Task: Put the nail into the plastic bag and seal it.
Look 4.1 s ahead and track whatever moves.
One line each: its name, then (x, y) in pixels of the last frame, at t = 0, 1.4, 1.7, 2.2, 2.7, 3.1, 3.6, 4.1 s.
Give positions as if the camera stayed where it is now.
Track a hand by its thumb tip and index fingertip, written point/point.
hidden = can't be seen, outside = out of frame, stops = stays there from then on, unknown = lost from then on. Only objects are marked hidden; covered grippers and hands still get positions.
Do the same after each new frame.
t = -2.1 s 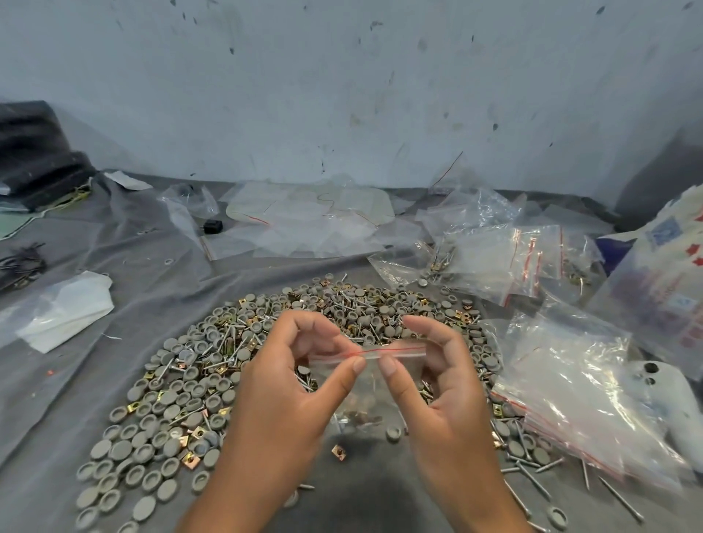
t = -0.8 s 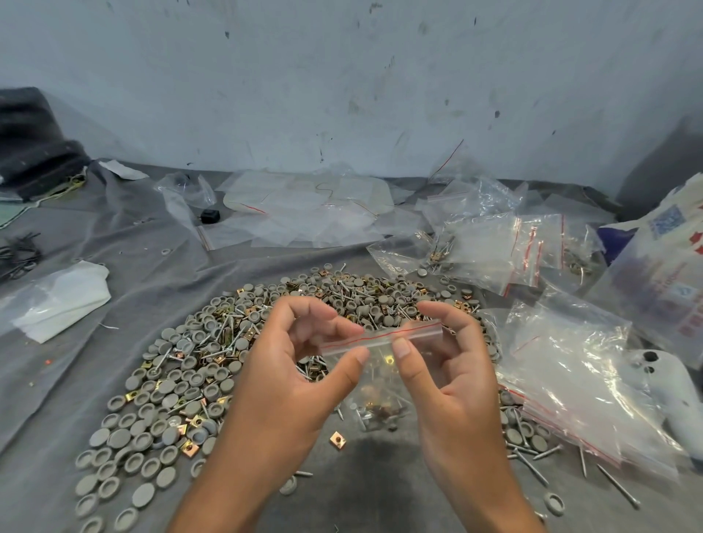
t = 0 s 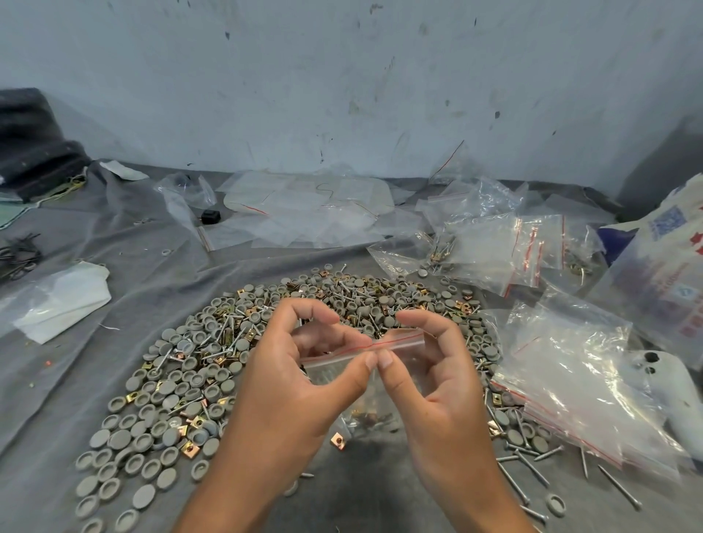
clear zip bag with hardware: (366, 390) (367, 376) (369, 380) (390, 294) hidden hidden hidden hidden
small clear zip bag with red strip: hidden hidden hidden hidden hidden (517, 340) (396, 385) (283, 321)
left hand: (378, 356)/(339, 323) (336, 360)/(300, 334) (328, 342)/(267, 341) (258, 289)/(259, 291) (262, 295)/(271, 291) (328, 321)/(336, 319) (376, 358)/(377, 365) (252, 297)/(288, 301)
right hand: (380, 356)/(395, 318) (403, 342)/(417, 318) (413, 346)/(425, 311) (389, 223)/(389, 226) (523, 379)/(521, 349) (526, 316)/(516, 316) (394, 321)/(372, 334) (425, 350)/(419, 350)

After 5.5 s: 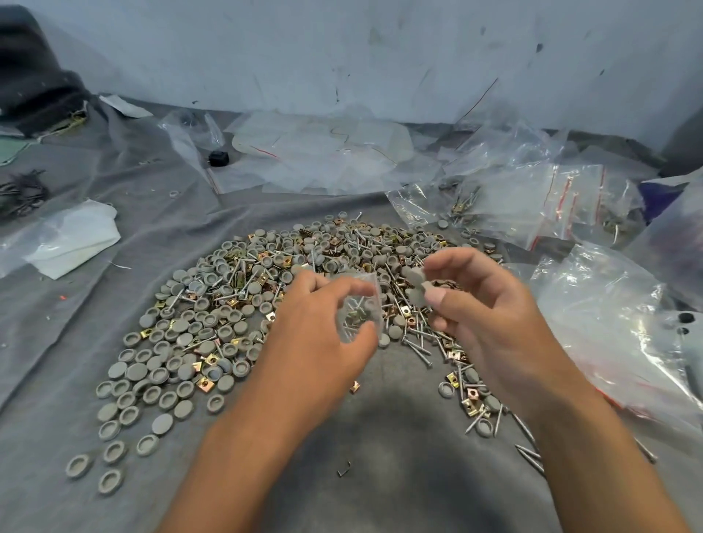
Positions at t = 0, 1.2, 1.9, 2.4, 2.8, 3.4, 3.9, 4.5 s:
small clear zip bag with red strip: (358, 308) (340, 288) (350, 300) (374, 328) (330, 288) (356, 317) (359, 318) (365, 325)
gray plastic caps: (415, 286) (382, 337) (371, 301) hidden hidden hidden hidden hidden
silver nails: hidden hidden (414, 344) (414, 344) (414, 344) (409, 346) (406, 369) (374, 310)
left hand: (381, 321)/(385, 283) (364, 300)/(358, 252) (388, 318)/(374, 268) (393, 337)/(393, 304) (346, 279)/(352, 271) (396, 321)/(382, 301) (400, 327)/(383, 300) (406, 339)/(386, 304)
right hand: (431, 295)/(426, 266) (373, 339)/(379, 331) (378, 295)/(364, 289) (360, 319)/(364, 309) (404, 353)/(406, 328) (408, 337)/(415, 335) (403, 359)/(410, 363) (382, 316)/(382, 315)

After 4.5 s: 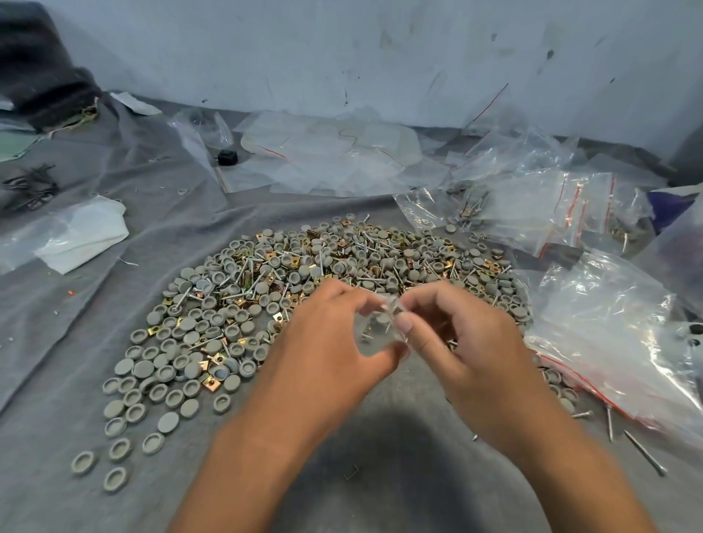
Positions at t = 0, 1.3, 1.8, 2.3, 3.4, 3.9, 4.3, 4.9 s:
small clear zip bag with red strip: (376, 329) (368, 326) (369, 325) (371, 326) (374, 332) (347, 282) (352, 299) (353, 298)
silver nails: hidden (426, 334) (424, 333) hidden (381, 330) hidden hidden hidden
left hand: (417, 344)/(397, 308) (410, 347)/(391, 295) (409, 346)/(394, 288) (409, 348)/(394, 292) (409, 351)/(397, 297) (361, 278)/(366, 257) (372, 308)/(375, 271) (378, 312)/(379, 274)
right hand: (394, 320)/(394, 320) (436, 334)/(436, 328) (431, 327)/(432, 330) (391, 333)/(399, 325) (385, 343)/(395, 330) (410, 337)/(406, 318) (402, 330)/(401, 317) (427, 317)/(422, 322)

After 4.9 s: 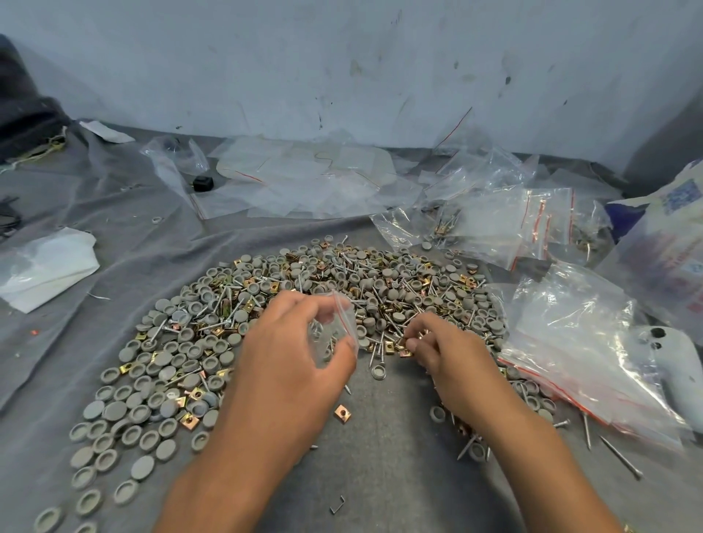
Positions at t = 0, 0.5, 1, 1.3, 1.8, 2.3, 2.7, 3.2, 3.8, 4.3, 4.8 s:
small clear zip bag with red strip: (332, 324) (355, 350) (353, 354) (356, 343) (350, 341) (345, 339) (340, 339) (347, 339) (294, 311) (276, 321) (274, 316)
brass square nuts: (409, 346) (363, 339) (347, 356) (347, 356) (343, 359) (339, 359) (337, 358) (341, 360) hidden hidden hidden
brass square nuts: hidden hidden hidden (391, 346) (391, 346) (391, 346) (387, 345) (379, 311) hidden hidden hidden
left hand: (356, 337)/(356, 299) (390, 360)/(377, 333) (384, 358)/(379, 326) (383, 355)/(383, 315) (376, 354)/(377, 310) (371, 351)/(372, 308) (366, 351)/(365, 306) (372, 351)/(370, 310) (311, 304)/(302, 276) (294, 315)/(291, 278) (300, 320)/(295, 281)
right hand: (408, 336)/(403, 341) (368, 332)/(362, 328) (365, 336)/(359, 329) (386, 320)/(387, 319) (402, 344)/(407, 335) (409, 319)/(405, 327) (386, 344)/(380, 331) (395, 305)/(384, 300) (364, 339)/(364, 334) (349, 357)/(336, 344) (349, 366)/(351, 363)

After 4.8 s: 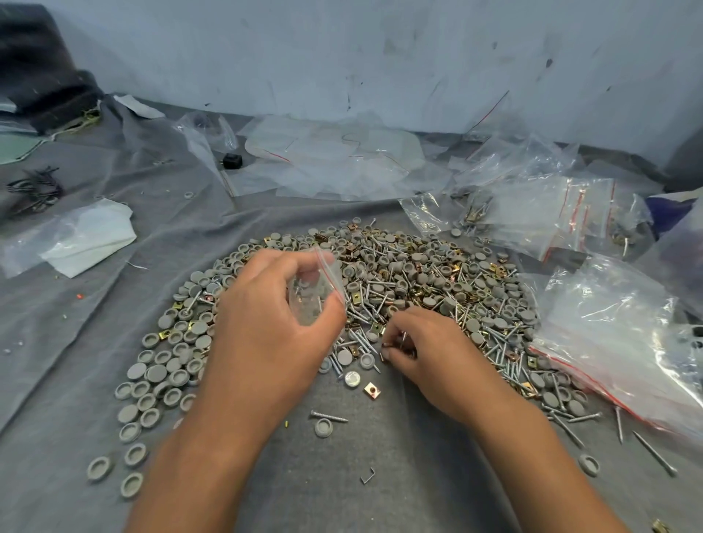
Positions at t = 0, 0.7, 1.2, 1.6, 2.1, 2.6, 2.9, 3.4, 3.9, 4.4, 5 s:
small clear zip bag with red strip: (316, 289) (364, 321) (371, 325) (375, 327) (384, 317) (380, 315) (382, 318) (404, 316) (408, 321) (419, 313) (405, 323)
brass square nut: (380, 323) (380, 294) hidden hidden hidden hidden hidden hidden hidden hidden hidden
left hand: (342, 295)/(338, 256) (397, 335)/(388, 293) (404, 334)/(396, 299) (426, 343)/(415, 308) (415, 312)/(410, 280) (401, 295)/(365, 252) (396, 295)/(370, 252) (424, 301)/(386, 255) (426, 299)/(382, 271) (392, 280)/(355, 259) (406, 296)/(369, 252)
right hand: (380, 346)/(382, 343) (392, 298)/(396, 285) (388, 308)/(376, 288) (404, 291)/(392, 282) (419, 279)/(411, 275) (435, 274)/(418, 284) (424, 279)/(409, 274) (427, 281)/(413, 283) (423, 282)/(404, 281) (455, 266)/(437, 269) (420, 278)/(412, 278)

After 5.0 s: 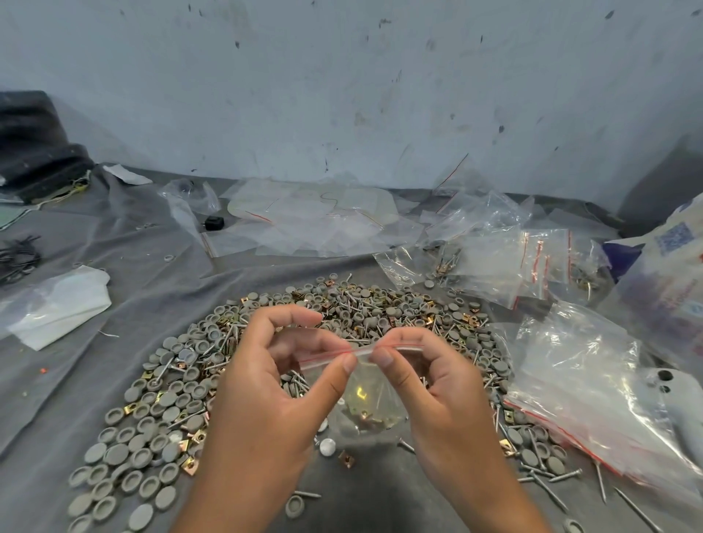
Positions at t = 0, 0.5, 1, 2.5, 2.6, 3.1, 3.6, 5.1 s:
left hand: (361, 367)/(326, 324) (369, 356)/(328, 326) (353, 368)/(330, 331) (365, 375)/(337, 325) (363, 370)/(337, 327) (367, 366)/(339, 345) (363, 354)/(319, 337) (323, 324)/(305, 304)
right hand: (375, 347)/(370, 345) (363, 361)/(374, 353) (375, 362)/(385, 330) (375, 369)/(394, 329) (375, 371)/(394, 330) (364, 375)/(387, 329) (386, 357)/(414, 318) (563, 401)/(557, 394)

